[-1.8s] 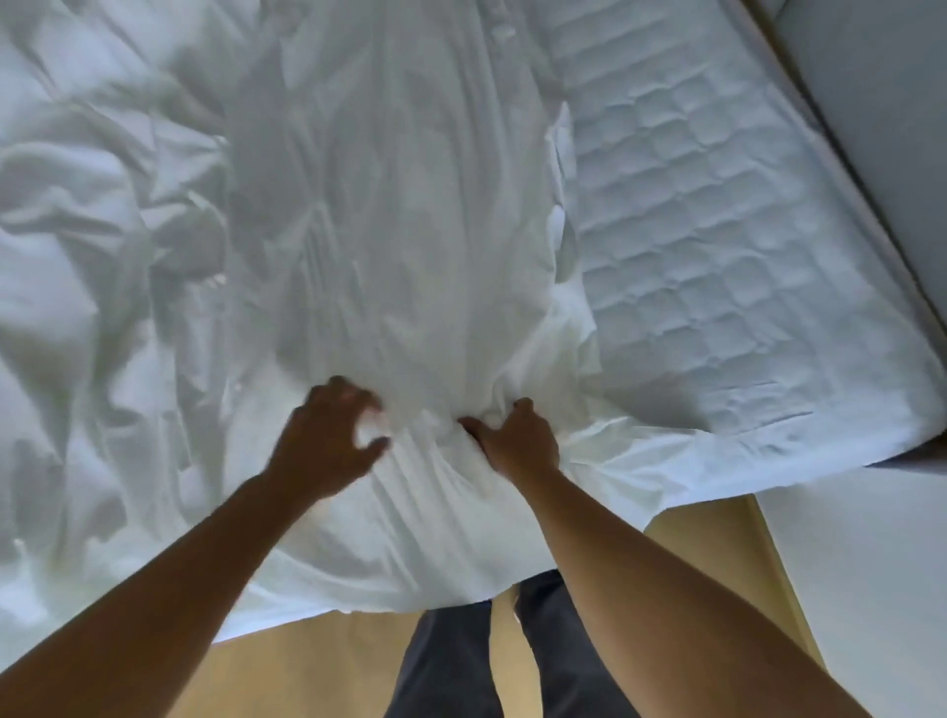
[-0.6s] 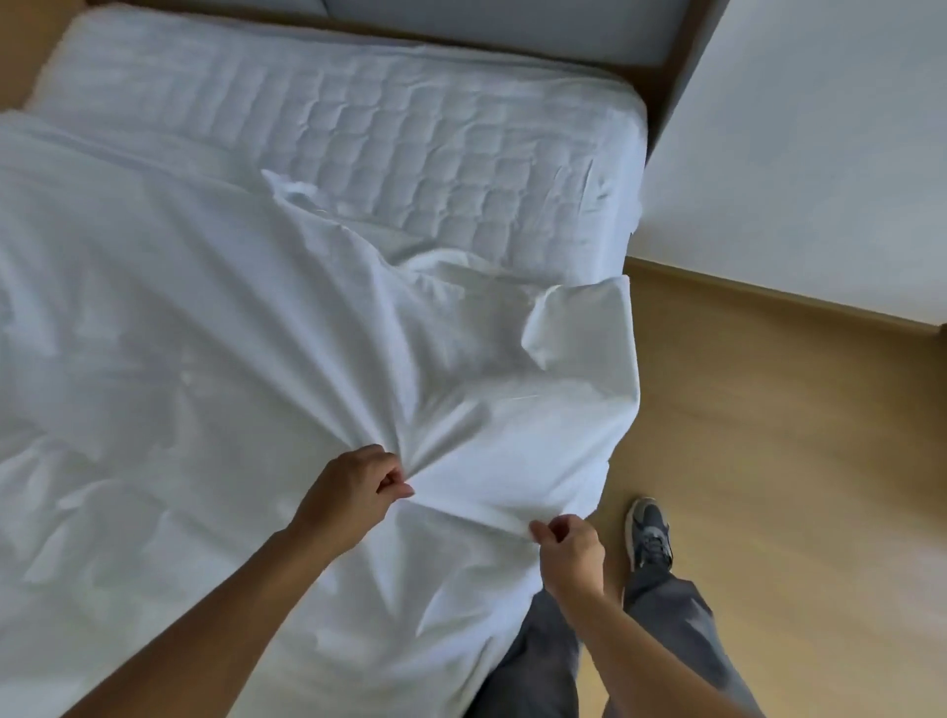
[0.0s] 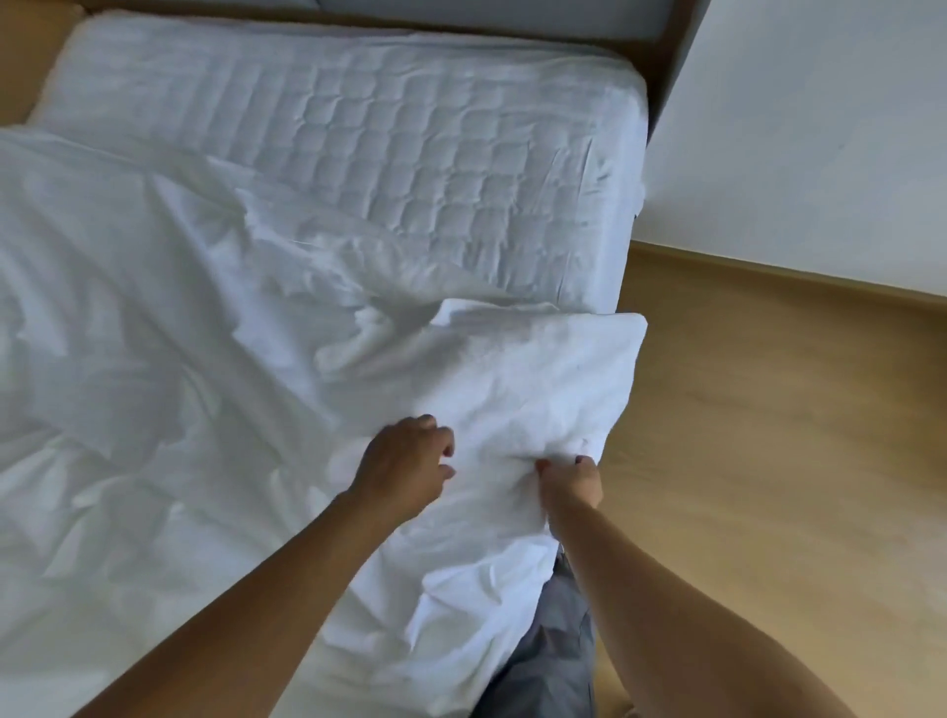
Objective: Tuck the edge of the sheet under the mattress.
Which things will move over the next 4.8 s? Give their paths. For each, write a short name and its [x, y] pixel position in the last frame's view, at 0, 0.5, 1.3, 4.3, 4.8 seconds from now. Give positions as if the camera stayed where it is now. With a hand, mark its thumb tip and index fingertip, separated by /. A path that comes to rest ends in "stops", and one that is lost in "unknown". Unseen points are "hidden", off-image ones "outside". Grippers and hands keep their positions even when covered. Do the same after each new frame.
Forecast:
white duvet with loose cover: [281, 429] [331, 440] [356, 491] [193, 282] [241, 310]
left hand: [447, 467]/[443, 453] [511, 455]/[529, 422] [490, 476]/[494, 454] outside/[388, 101] [494, 160]/[477, 171]
right hand: [539, 459]/[558, 461] [514, 539]/[539, 559] [494, 541]/[517, 545] [513, 80]/[507, 75] [480, 107]/[501, 135]

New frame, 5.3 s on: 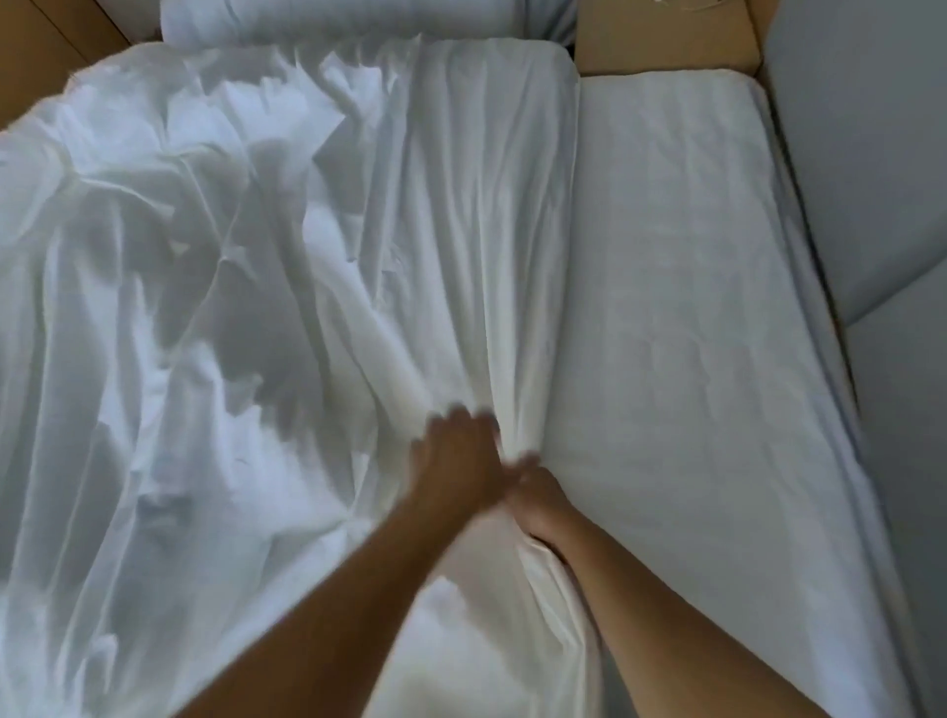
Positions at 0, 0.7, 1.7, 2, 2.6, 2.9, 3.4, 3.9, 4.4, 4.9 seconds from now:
white duvet with loose cover: [281, 355] [345, 314] [380, 350] [358, 355] [369, 367] [369, 386] [368, 447] [351, 473] [334, 502] [352, 500]
left hand: [541, 474]/[494, 438] [494, 378]/[498, 380] [334, 328]/[312, 346] [331, 351]/[314, 377] [437, 405]/[436, 398] [315, 355]/[304, 337] [593, 665]/[560, 543] outside/[474, 714] outside [377, 677]/[368, 678]
right hand: [498, 481]/[506, 489] [523, 336]/[539, 359] [536, 378]/[585, 379] [534, 443]/[527, 464] [522, 436]/[522, 443] [536, 427]/[538, 437] [631, 612]/[620, 631] outside outside [652, 672]/[666, 705]

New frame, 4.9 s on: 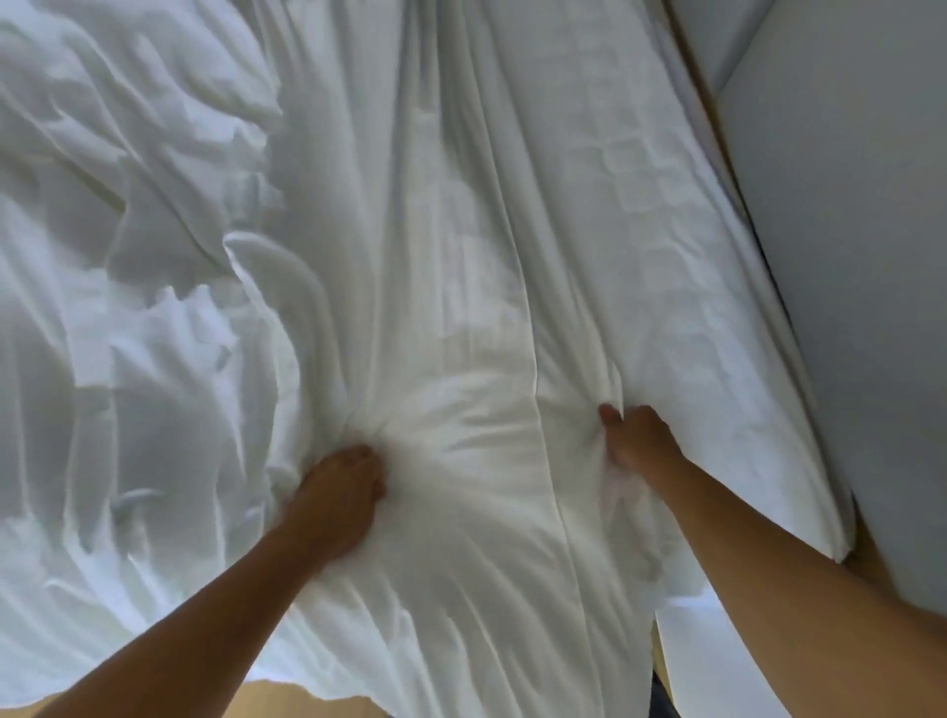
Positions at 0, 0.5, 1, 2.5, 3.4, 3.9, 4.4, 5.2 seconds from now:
white duvet with loose cover: [311, 340] [272, 185] [256, 124] [259, 8] [273, 3] [248, 50] [227, 101] [175, 234]
left hand: [382, 482]/[374, 487] [370, 386]/[375, 394] [299, 225]/[300, 226] outside/[324, 12] outside [336, 29]/outside [362, 72]/[338, 38] [219, 284]/[198, 248]
right hand: [609, 407]/[623, 433] [491, 260]/[493, 268] [464, 148]/[488, 176] outside/[404, 16] unknown

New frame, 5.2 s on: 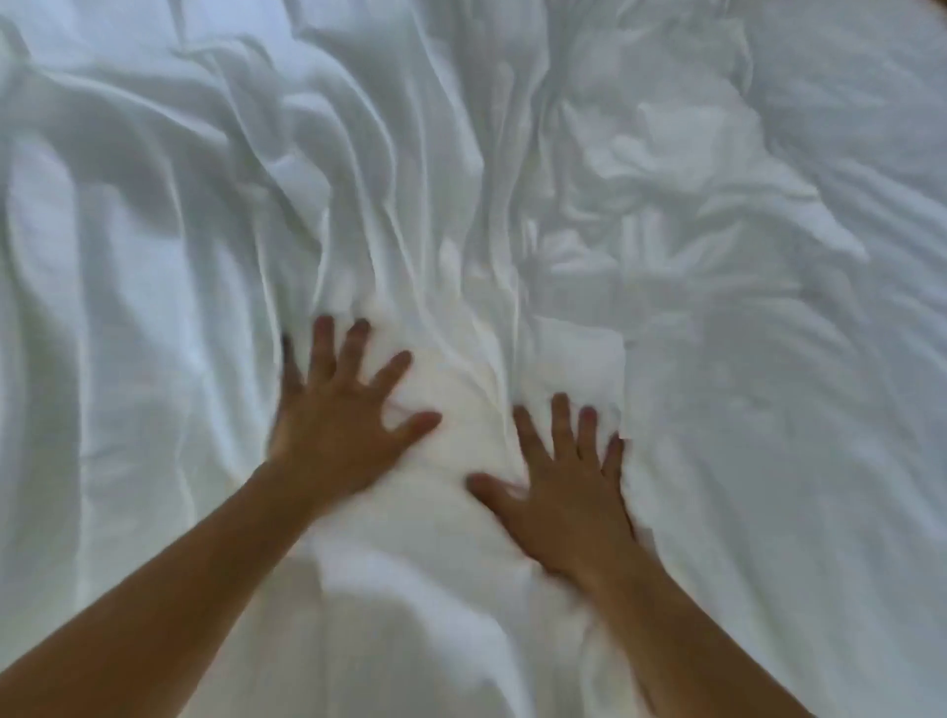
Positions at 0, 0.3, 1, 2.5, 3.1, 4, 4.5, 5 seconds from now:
white duvet with loose cover: [400, 340] [292, 394] [43, 381] outside outside outside [37, 6] outside
left hand: [433, 416]/[407, 353] [257, 446]/[226, 427] outside outside outside outside outside outside
right hand: [469, 461]/[514, 393] [337, 472]/[422, 453] outside/[18, 526] outside outside outside outside outside

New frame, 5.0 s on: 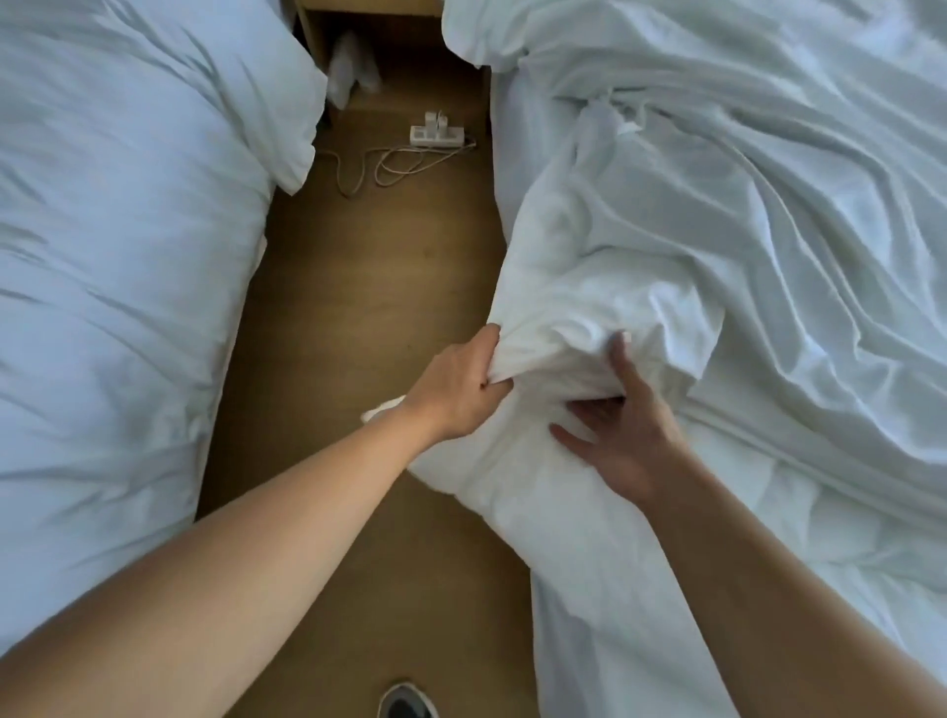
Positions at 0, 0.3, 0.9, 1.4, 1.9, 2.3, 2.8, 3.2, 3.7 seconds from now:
white duvet with loose cover: [725, 311] [889, 228] outside outside hidden hidden hidden hidden outside
left hand: [506, 377]/[496, 366] [515, 366]/[485, 347] [723, 509]/[720, 480] outside outside unknown
right hand: [604, 334]/[581, 360] [637, 392]/[651, 367] [941, 485]/outside [775, 353]/[699, 409] outside outside unknown

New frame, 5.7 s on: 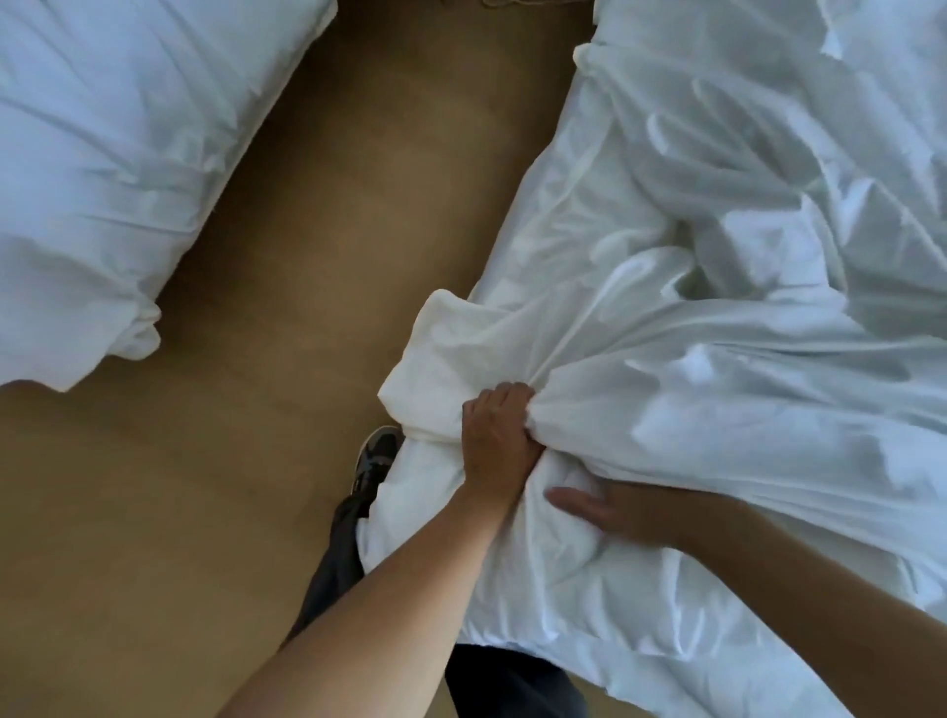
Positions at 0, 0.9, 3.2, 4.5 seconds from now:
white duvet with loose cover: [725, 311] [774, 297] outside outside
left hand: [530, 421]/[529, 409] [514, 388]/[505, 393] [581, 526]/[572, 500] outside
right hand: [524, 497]/[547, 426] [557, 472]/[557, 383] [727, 636]/[725, 635] outside

